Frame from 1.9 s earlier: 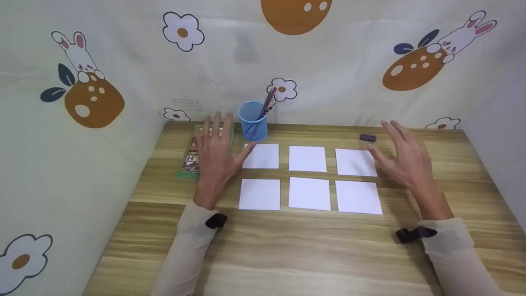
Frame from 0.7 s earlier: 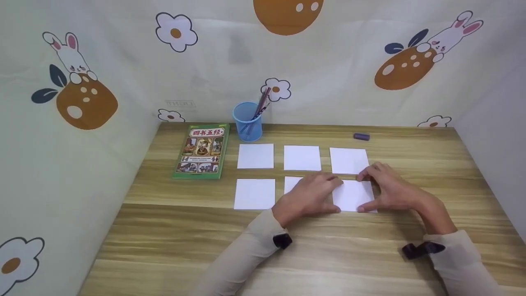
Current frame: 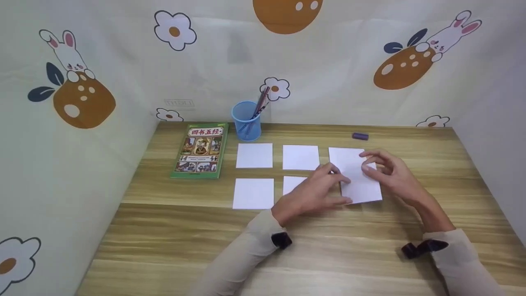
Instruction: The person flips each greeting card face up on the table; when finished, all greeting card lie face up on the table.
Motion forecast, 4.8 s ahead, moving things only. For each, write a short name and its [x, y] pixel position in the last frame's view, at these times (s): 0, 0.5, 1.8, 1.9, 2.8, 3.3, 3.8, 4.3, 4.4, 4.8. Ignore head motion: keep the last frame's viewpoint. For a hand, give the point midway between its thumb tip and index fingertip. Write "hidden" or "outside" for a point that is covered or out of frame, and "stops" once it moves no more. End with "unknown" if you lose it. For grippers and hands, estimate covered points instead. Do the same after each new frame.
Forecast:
sunflower greeting card: [360, 185] [349, 181] [347, 190] [346, 190] [354, 192] stops
left hand: [348, 194] [342, 187] [335, 187] [334, 190] [336, 197] [311, 189] [291, 193] stops
right hand: [358, 165] [350, 173] [352, 178] [351, 180] [353, 186] [341, 182] [311, 188] [309, 192] [308, 191] [309, 186]

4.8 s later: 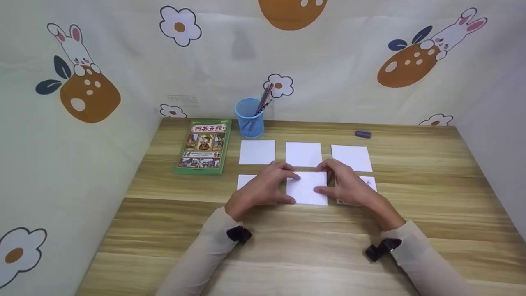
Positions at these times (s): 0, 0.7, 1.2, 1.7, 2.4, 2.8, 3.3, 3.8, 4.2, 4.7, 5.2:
red calligraphy card 老师您辛苦了: [307, 188] [306, 177] [308, 176] [303, 177] [307, 182] [307, 185] stops
left hand: [295, 193] [302, 171] [295, 167] [295, 163] [294, 185] [294, 189] [293, 184] [262, 180] [256, 184] [256, 193] [256, 192]
right hand: [312, 183] [307, 170] [313, 167] [313, 163] [315, 177] [315, 181] [315, 182] [295, 181] [270, 187] [266, 193] [266, 192]

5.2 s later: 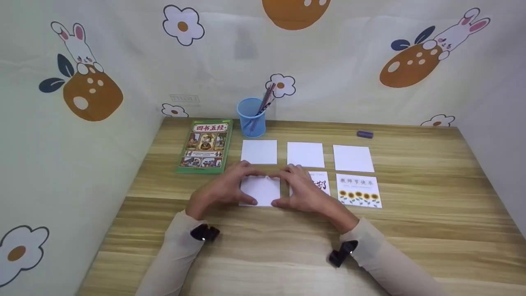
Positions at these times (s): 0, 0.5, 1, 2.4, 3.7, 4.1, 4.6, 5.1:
plum blossom greeting card: [260, 191] [260, 189] [260, 175] [267, 169] [258, 184] stops
left hand: [258, 192] [258, 185] [261, 175] [254, 158] [253, 180] [257, 179] [308, 174] [341, 169]
right hand: [268, 192] [268, 185] [269, 168] [279, 166] [269, 192] [280, 183] [353, 159] [369, 161]

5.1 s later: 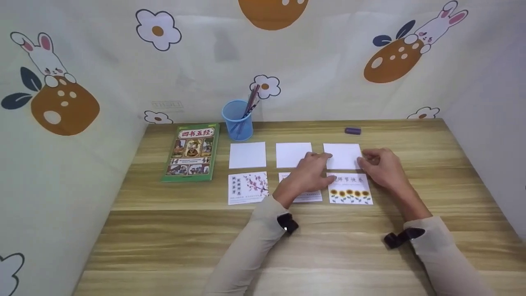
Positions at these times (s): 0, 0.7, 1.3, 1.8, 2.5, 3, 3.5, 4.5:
red calligraphy card 桃李满天下: [343, 156] [348, 146] [343, 142] [352, 144] [343, 149] [340, 153] stops
left hand: [331, 168] [339, 163] [332, 151] [334, 149] [319, 144] [328, 156] [335, 168] [284, 160]
right hand: [358, 158] [356, 145] [338, 154] [353, 143] [352, 147] [349, 159] [351, 160] [308, 161]

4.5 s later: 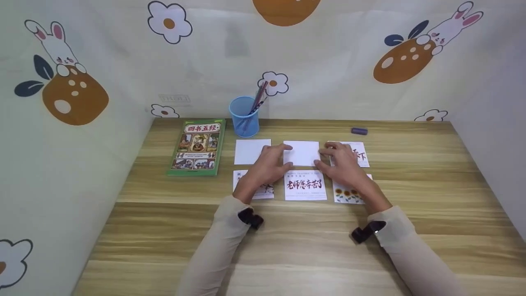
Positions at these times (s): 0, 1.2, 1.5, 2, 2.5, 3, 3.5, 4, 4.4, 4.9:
pink carnation greeting card: [301, 153] [301, 152] [301, 152] [302, 151] [304, 151] [300, 141] [306, 133] [307, 136] [306, 147] [303, 140]
left hand: [290, 158] [292, 159] [293, 159] [291, 159] [294, 158] [297, 141] [291, 140] [290, 141] [286, 135] [283, 141]
right hand: [314, 159] [310, 154] [309, 153] [308, 153] [309, 147] [300, 146] [311, 143] [306, 147] [318, 140] [313, 147]

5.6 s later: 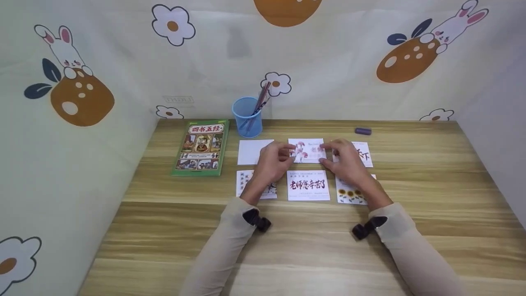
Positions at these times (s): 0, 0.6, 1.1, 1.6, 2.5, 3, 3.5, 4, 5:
red calligraphy card 师恩难忘: [256, 152] [256, 152] [256, 152] [256, 152] [257, 152] [263, 143] [258, 141] [263, 135] [261, 146]
left hand: [291, 155] [294, 158] [294, 157] [257, 151] [251, 156] [263, 146] [249, 142] [248, 139] [244, 147]
right hand: [316, 156] [316, 160] [315, 160] [293, 158] [262, 152] [270, 134] [270, 143] [274, 144] [268, 156]

